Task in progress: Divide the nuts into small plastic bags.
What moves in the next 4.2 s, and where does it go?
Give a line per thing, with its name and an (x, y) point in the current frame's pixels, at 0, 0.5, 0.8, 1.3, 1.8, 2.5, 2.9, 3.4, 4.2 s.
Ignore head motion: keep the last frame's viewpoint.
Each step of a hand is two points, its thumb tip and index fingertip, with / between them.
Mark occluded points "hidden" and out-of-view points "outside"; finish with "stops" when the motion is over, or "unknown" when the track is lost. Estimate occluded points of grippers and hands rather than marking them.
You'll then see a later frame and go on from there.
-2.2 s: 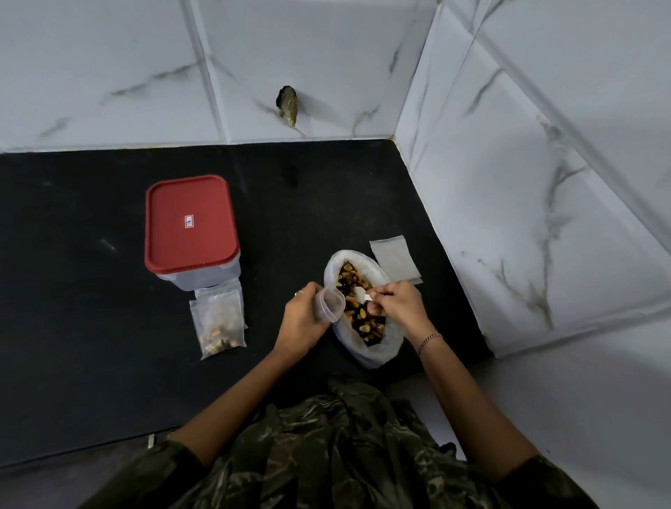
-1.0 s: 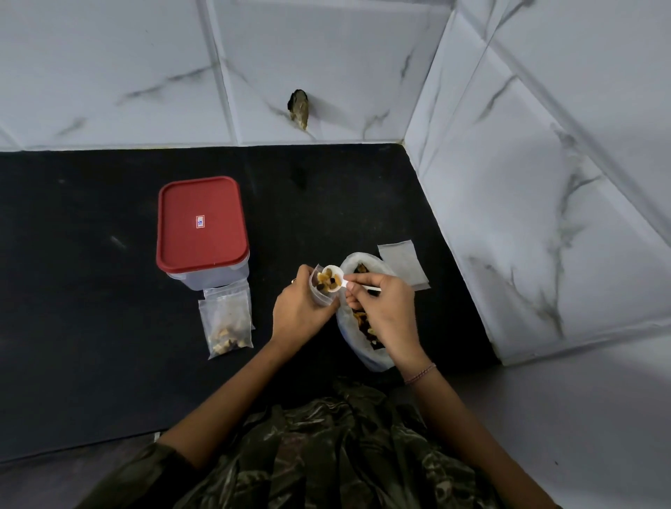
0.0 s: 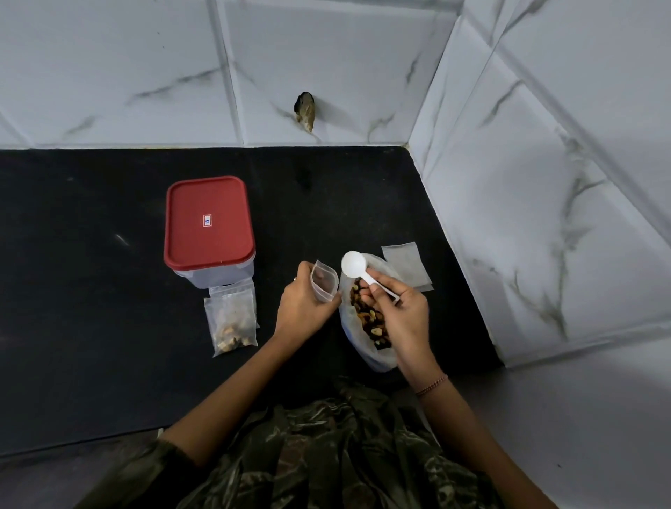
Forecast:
white plastic measuring spoon: (362, 273) (366, 314) (383, 293) (384, 287) (384, 298) (394, 295) (374, 278) (326, 283) (326, 278)
small clear zip bag: (324, 282) (335, 300) (338, 303) (339, 304) (340, 305) (336, 303) (332, 291) (322, 281) (309, 279)
left hand: (344, 291)/(323, 273) (352, 309)/(331, 288) (351, 314)/(331, 294) (352, 312)/(334, 297) (353, 313)/(335, 296) (352, 313)/(332, 296) (351, 299)/(328, 279) (344, 287)/(321, 275) (327, 286)/(305, 271)
right hand: (370, 285)/(368, 270) (371, 333)/(366, 325) (387, 317)/(383, 299) (384, 300)/(377, 282) (389, 298)/(379, 292) (401, 303)/(392, 298) (381, 287)/(375, 278) (342, 310)/(333, 286) (345, 281)/(345, 271)

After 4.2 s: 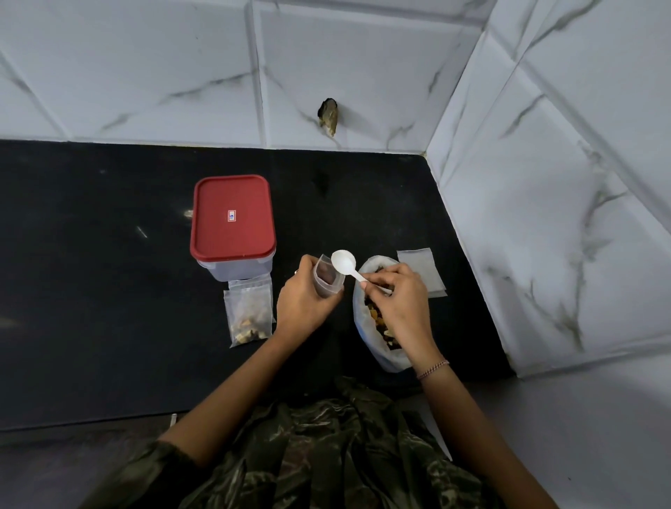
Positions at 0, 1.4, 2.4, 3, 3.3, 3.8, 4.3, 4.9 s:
white plastic measuring spoon: (352, 271) (327, 292) stops
small clear zip bag: (327, 277) (299, 280) (312, 280) (301, 291) (300, 293) (304, 290) stops
left hand: (344, 284)/(324, 269) (316, 288)/(298, 274) (296, 260)/(303, 258) (277, 258)/(286, 278) (276, 261)/(287, 276) (278, 257)/(287, 280) (299, 257)/(298, 272) (303, 265)/(305, 267)
right hand: (363, 281)/(363, 270) (301, 295)/(307, 286) (302, 263)/(307, 259) (293, 272)/(288, 273) (291, 268)/(298, 272) (303, 270)/(303, 272) (315, 270)/(311, 273) (327, 265)/(315, 270)

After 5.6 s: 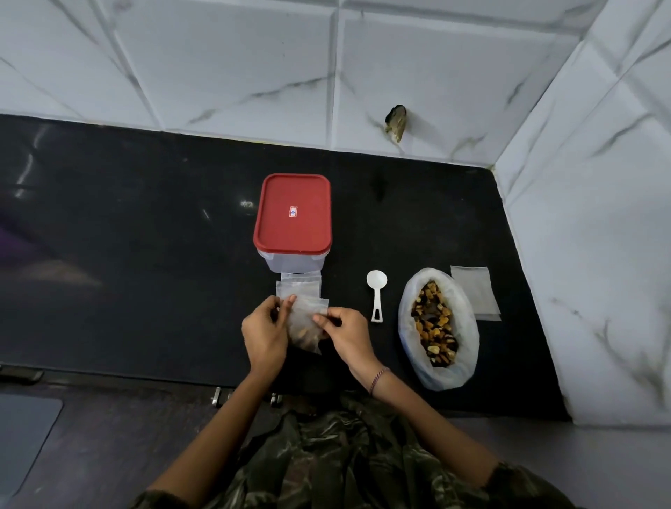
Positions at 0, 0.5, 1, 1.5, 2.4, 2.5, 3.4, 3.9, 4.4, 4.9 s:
small clear zip bag: (305, 322) (297, 315) (296, 311) stops
small clear zip bag: (475, 291) (475, 291) (475, 291) (475, 291) (475, 291) (475, 291) (474, 290) (479, 283) (469, 258) (428, 245)
left hand: (290, 294)/(290, 316) (290, 327)/(285, 311) (289, 324)/(285, 300) (289, 336)/(287, 305) (360, 284)/(360, 269) (385, 280)/(390, 264) (442, 266)/(444, 266) (449, 258)/(454, 258) (440, 239)/(442, 237) (413, 231)/(410, 222)
right hand: (313, 316)/(311, 314) (313, 311)/(319, 308) (305, 333)/(303, 309) (308, 333)/(304, 309) (379, 294)/(380, 267) (401, 289)/(402, 264) (489, 270)/(487, 270) (493, 258)/(492, 261) (490, 243)/(489, 240) (437, 248)/(437, 241)

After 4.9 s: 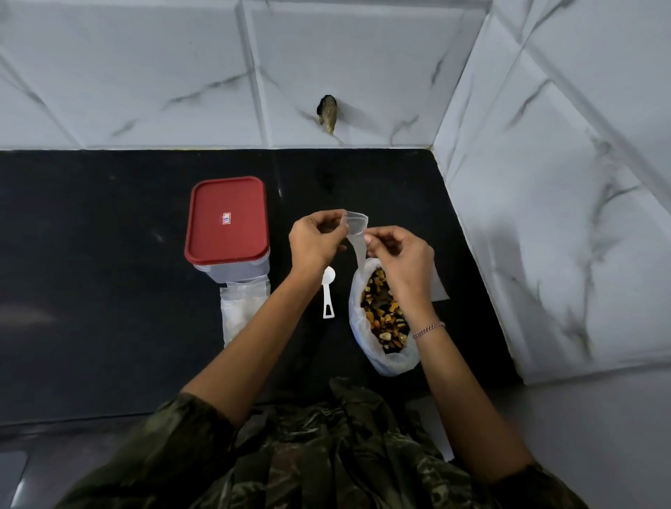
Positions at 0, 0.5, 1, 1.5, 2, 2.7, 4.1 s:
white plastic measuring spoon: (327, 289) (327, 289) (327, 289) (327, 289) (327, 289) (327, 289) (392, 339)
small clear zip bag: (356, 235) (329, 248) (331, 252) (331, 253) (328, 256) (303, 283) (348, 318)
left hand: (346, 222)/(343, 213) (324, 230)/(333, 220) (326, 246)/(330, 238) (322, 243)/(327, 234) (312, 261)/(312, 226) (319, 294)/(308, 268) (358, 331)/(352, 307)
right hand: (368, 237)/(367, 230) (326, 266)/(338, 251) (328, 267)/(338, 257) (315, 273)/(333, 265) (320, 276)/(335, 272) (335, 255)/(332, 252) (402, 359)/(402, 351)

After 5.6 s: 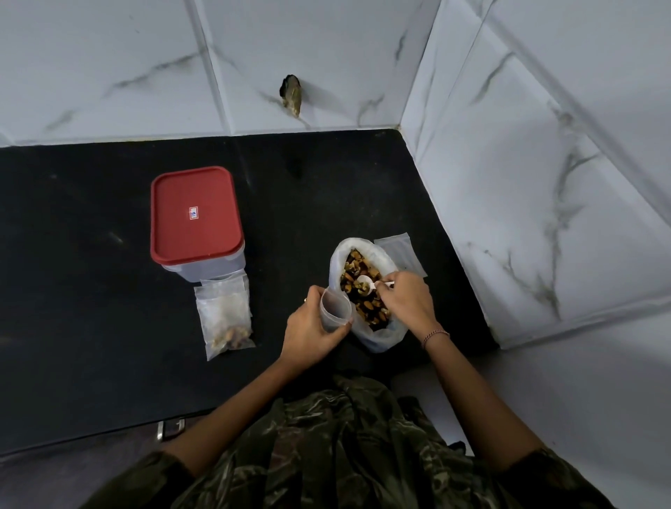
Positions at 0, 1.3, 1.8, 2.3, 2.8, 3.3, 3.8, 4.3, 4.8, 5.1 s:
white plastic measuring spoon: (371, 285) (367, 274) (328, 270) (356, 258) (351, 276) (372, 266) (369, 273) (369, 280) stops
small clear zip bag: (335, 309) (324, 290) (319, 278) (318, 274) (328, 286) (332, 292) (334, 299) (337, 304) stops
left hand: (355, 318)/(330, 298) (345, 298)/(325, 276) (341, 283)/(320, 266) (339, 281)/(318, 266) (346, 296)/(328, 275) (345, 304)/(330, 281) (353, 310)/(333, 290) (354, 315)/(336, 296) (356, 319)/(345, 293) (354, 321)/(344, 295)
right hand: (378, 279)/(382, 281) (376, 279)/(375, 288) (344, 278)/(337, 261) (365, 274)/(360, 255) (359, 279)/(359, 278) (386, 271)/(381, 269) (379, 276)/(377, 266) (381, 274)/(378, 280) (378, 277)/(373, 281) (384, 284)/(379, 287)

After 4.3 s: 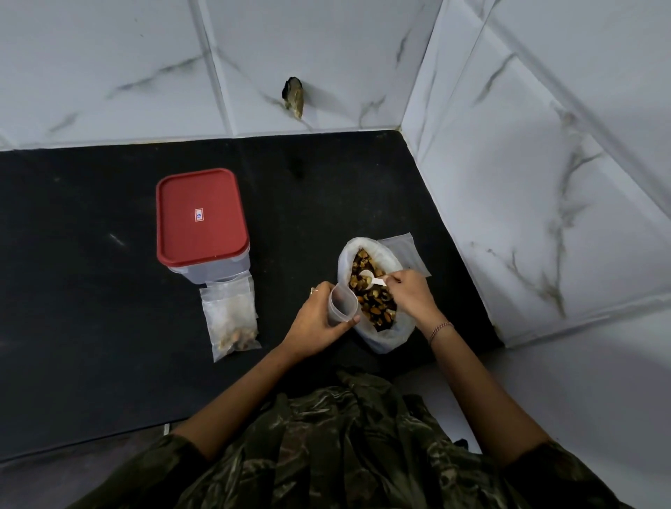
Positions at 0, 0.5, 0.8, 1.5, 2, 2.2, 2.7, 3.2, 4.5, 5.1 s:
white plastic measuring spoon: (373, 280) (370, 281) (375, 281) (381, 265) (341, 265) (333, 266) (379, 262) (375, 288) (388, 282) (355, 263)
small clear zip bag: (343, 304) (347, 306) (345, 307) (333, 280) (330, 269) (329, 267) (328, 269) (338, 283) (336, 285) (331, 274)
left hand: (360, 315)/(342, 296) (362, 319)/(351, 293) (361, 321)/(350, 295) (351, 287)/(330, 269) (350, 278)/(329, 264) (351, 275)/(328, 262) (347, 278)/(328, 262) (351, 295)/(329, 275) (352, 294)/(331, 278) (351, 280)/(328, 263)
right hand: (386, 274)/(383, 280) (383, 277)/(378, 281) (389, 284)/(384, 286) (398, 270)/(393, 278) (359, 267)/(352, 257) (350, 303)/(347, 272) (394, 270)/(389, 262) (382, 310)/(382, 296) (396, 281)/(395, 286) (369, 263)/(364, 265)

